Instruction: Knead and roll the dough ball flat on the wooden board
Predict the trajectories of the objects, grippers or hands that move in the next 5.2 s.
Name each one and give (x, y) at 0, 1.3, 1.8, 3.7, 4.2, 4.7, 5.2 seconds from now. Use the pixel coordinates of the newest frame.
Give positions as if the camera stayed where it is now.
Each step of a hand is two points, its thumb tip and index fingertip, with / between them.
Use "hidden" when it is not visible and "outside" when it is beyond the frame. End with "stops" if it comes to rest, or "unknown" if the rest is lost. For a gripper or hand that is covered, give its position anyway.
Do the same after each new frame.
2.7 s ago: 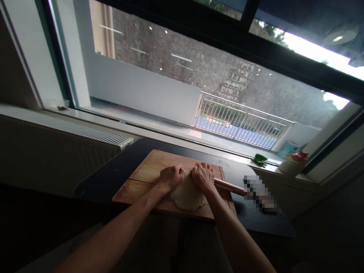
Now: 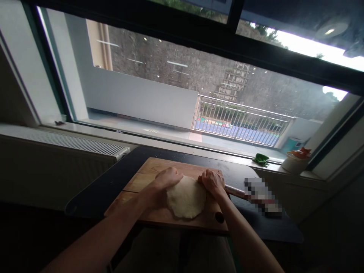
wooden rolling pin: (227, 189) (220, 189) (219, 190) (222, 187) (217, 188) (215, 193) (215, 189)
right hand: (205, 171)/(205, 177) (199, 170)/(198, 168) (196, 173)/(197, 167) (205, 171)/(206, 177) (199, 169)/(200, 171) (195, 176)/(195, 180) (196, 173)/(196, 175)

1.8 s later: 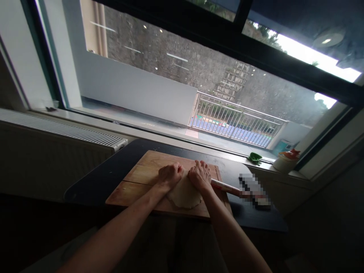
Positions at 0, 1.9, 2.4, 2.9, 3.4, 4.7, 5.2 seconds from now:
right hand: (195, 168)/(196, 162) (204, 166)/(204, 172) (198, 164)/(199, 166) (195, 170)/(194, 174) (196, 167)/(195, 169) (197, 163)/(196, 166) (189, 167)/(191, 169)

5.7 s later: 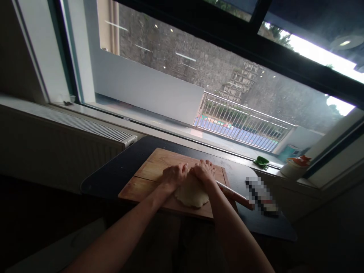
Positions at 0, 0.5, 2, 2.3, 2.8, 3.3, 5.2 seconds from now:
flattened pale dough: (192, 190) (193, 190) (192, 190) (190, 192) (192, 190) (191, 188) (186, 185)
left hand: (188, 166)/(184, 170) (188, 166)/(183, 171) (188, 165)/(183, 170) (187, 166)/(183, 170) (188, 166)/(183, 170) (198, 167)/(190, 171) (194, 167)/(186, 168)
right hand: (200, 163)/(200, 164) (198, 164)/(201, 163) (199, 163)/(202, 162) (197, 165)/(198, 165) (203, 161)/(205, 156) (211, 164)/(210, 169) unknown

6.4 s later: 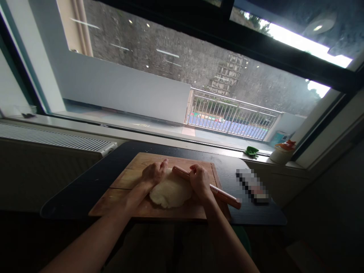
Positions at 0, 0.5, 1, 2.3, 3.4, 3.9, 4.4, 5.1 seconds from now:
wooden rolling pin: (205, 186) (203, 187) (203, 184) (204, 180) (201, 185) (209, 177) (213, 178) (207, 188)
right hand: (194, 170)/(190, 169) (192, 168)/(190, 163) (185, 164)/(188, 167) (184, 163)/(189, 165) (181, 167)/(184, 166) (193, 157)/(195, 163) (196, 160)/(197, 165) (181, 167)/(189, 170)

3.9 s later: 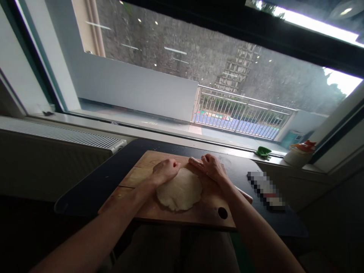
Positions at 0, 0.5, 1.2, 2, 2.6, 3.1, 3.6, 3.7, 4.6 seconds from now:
wooden rolling pin: (220, 178) (223, 179) (217, 190) stops
right hand: (203, 157)/(204, 163) (206, 160)/(207, 164) (190, 167)/(198, 169) (191, 159)/(192, 159) (186, 160)/(188, 163) (183, 162)/(185, 164) (182, 162)/(186, 163) (182, 162)/(185, 163) (191, 160)/(192, 162)

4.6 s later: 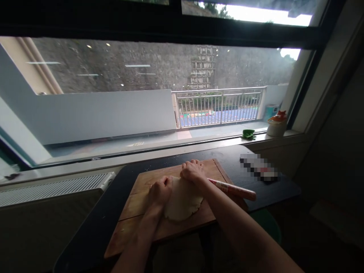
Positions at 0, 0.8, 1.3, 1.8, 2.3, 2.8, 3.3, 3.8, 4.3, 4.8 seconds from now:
wooden rolling pin: (217, 185) (218, 182) (217, 183) (235, 181) (235, 183) (231, 182) (229, 185) (229, 183) (230, 182) (229, 185)
left hand: (172, 177)/(173, 183) (172, 177)/(173, 183) (173, 177)/(172, 183) (189, 175)/(184, 178) (182, 174)/(178, 178) (180, 176)/(178, 177) stops
right hand: (184, 167)/(187, 168) (186, 171)/(190, 165) (185, 169)/(188, 168) (204, 166)/(207, 168) (202, 169)/(204, 170) (199, 167)/(200, 169) (195, 173)/(196, 166) (197, 172)/(200, 164) (197, 172)/(201, 163) (195, 169)/(196, 169)

